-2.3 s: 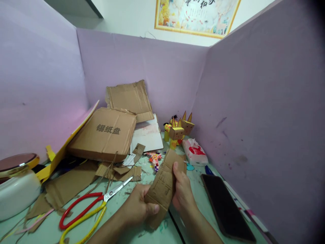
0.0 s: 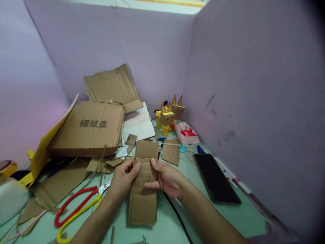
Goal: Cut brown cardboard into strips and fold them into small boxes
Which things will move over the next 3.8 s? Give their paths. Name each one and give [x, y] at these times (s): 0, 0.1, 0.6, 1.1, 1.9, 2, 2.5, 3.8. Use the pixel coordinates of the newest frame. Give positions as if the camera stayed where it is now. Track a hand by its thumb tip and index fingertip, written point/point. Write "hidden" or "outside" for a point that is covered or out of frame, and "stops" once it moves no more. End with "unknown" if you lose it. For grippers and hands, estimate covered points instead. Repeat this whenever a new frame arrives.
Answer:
stacked brown cardboard strips: [144, 180] [142, 180] [141, 185] [140, 182] [142, 184] [146, 180] [153, 167] [149, 163]
red and yellow handled scissors: [93, 195] [93, 195] [93, 195] [93, 195] [93, 195] [93, 195] hidden [125, 174]
left hand: [143, 163]/[144, 162] [142, 164]/[142, 164] [138, 160]/[138, 160] [136, 160]/[134, 159] [139, 160]/[141, 162] [131, 163]/[132, 157] unknown
right hand: [151, 159]/[143, 160] [147, 162]/[140, 162] [146, 160]/[138, 163] [144, 161]/[135, 165] [146, 161]/[143, 160] [150, 158]/[147, 157] [161, 150]/[161, 144] [162, 149]/[160, 145]

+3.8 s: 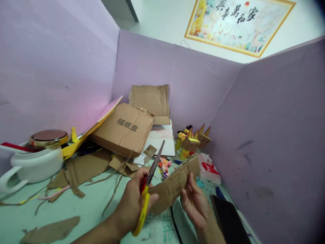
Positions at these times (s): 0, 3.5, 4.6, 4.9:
stacked brown cardboard strips: [174, 184] [190, 173] stops
red and yellow handled scissors: [147, 184] [146, 189] [152, 190] [155, 187]
left hand: [155, 195]/[152, 182] [140, 192]/[152, 174] [146, 196]/[157, 172] [145, 188]/[156, 170]
right hand: [190, 176]/[186, 170] [185, 177]/[189, 165] [183, 181]/[178, 169] [184, 181]/[177, 170]

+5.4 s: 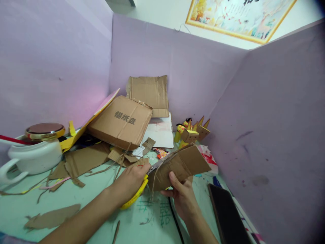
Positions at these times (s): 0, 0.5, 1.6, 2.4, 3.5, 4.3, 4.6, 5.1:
stacked brown cardboard strips: [178, 168] [174, 171] [175, 172] [175, 173] [172, 178] [163, 189] stops
red and yellow handled scissors: [145, 176] [148, 176] [149, 179] [150, 178] [159, 176] [160, 169] [161, 169] [140, 156]
left hand: [142, 181]/[154, 168] [137, 183]/[152, 160] [140, 181]/[155, 166] [150, 179]/[154, 173] [161, 175]/[156, 171] [164, 175]/[159, 178] [163, 171]/[160, 168] [146, 159]/[139, 158]
right hand: [172, 172]/[174, 161] [184, 165]/[184, 157] [183, 167]/[184, 155] [182, 169]/[183, 156] [182, 169]/[180, 158] [174, 173]/[174, 158] [173, 171]/[172, 159] [175, 168]/[171, 165]

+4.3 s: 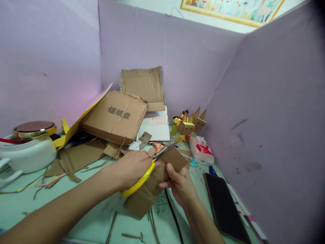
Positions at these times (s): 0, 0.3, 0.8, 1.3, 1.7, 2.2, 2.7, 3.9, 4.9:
stacked brown cardboard strips: [157, 180] [157, 181] [157, 180] [157, 187] [150, 192] [147, 157] [152, 169] [165, 170] [159, 169]
red and yellow handled scissors: [153, 161] [154, 161] [133, 150] [123, 165] stops
left hand: [158, 166]/[153, 170] [157, 163]/[154, 161] [140, 152]/[134, 152] [143, 155]/[143, 151] [152, 161]/[152, 165] [129, 142]/[125, 144] unknown
right hand: [167, 164]/[168, 150] [166, 163]/[166, 151] [168, 160]/[166, 157] [167, 163]/[163, 159] [153, 173]/[145, 171] [163, 169]/[165, 165] [179, 166]/[177, 160] [184, 155]/[179, 151] [162, 163]/[157, 160]

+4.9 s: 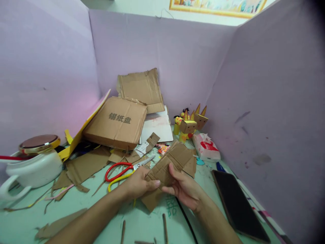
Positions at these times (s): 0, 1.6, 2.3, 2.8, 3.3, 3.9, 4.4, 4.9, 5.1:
stacked brown cardboard strips: [166, 171] [177, 164] [177, 164] [177, 166] [182, 161] [181, 163] [182, 163] [195, 157] [194, 158]
red and yellow handled scissors: [129, 170] [129, 170] [129, 170] [129, 168] [131, 151] [143, 171] stops
left hand: [165, 186]/[163, 185] [101, 217]/[111, 199] [111, 161]/[115, 156] [115, 179]/[128, 165] [146, 152]/[142, 154] [150, 173]/[148, 170] [152, 174]/[150, 171] unknown
right hand: [169, 165]/[163, 162] [183, 159]/[180, 151] [181, 157]/[181, 149] [186, 156]/[181, 152] [191, 154]/[185, 149] [195, 157]/[181, 154] [197, 158]/[185, 153] [210, 153]/[199, 146] [207, 154]/[198, 147]

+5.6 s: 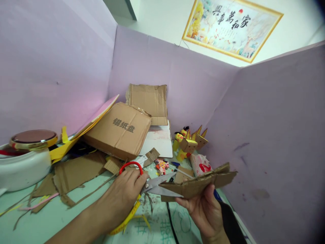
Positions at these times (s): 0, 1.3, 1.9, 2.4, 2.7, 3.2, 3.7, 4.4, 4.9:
stacked brown cardboard strips: [197, 184] [192, 182] [163, 200] [163, 194] [175, 187] [174, 188] [174, 189] [173, 188] [175, 186]
red and yellow handled scissors: [143, 187] [131, 176] [142, 197] [140, 186] [144, 192] [143, 191] [142, 193] [147, 190] [149, 189]
left hand: [137, 185]/[150, 176] [137, 179]/[138, 179] [144, 204]/[150, 200] [145, 187]/[146, 184] [140, 198]/[152, 177] [142, 194]/[151, 175] [132, 192]/[148, 180] [140, 188]/[151, 174] [140, 191]/[149, 185]
right hand: [211, 182]/[199, 172] [206, 178]/[195, 170] [176, 183]/[171, 179] [185, 178]/[179, 169] [198, 177]/[191, 166] [196, 180]/[188, 166] [196, 181]/[189, 167] [190, 184]/[182, 171] [191, 185]/[188, 169]

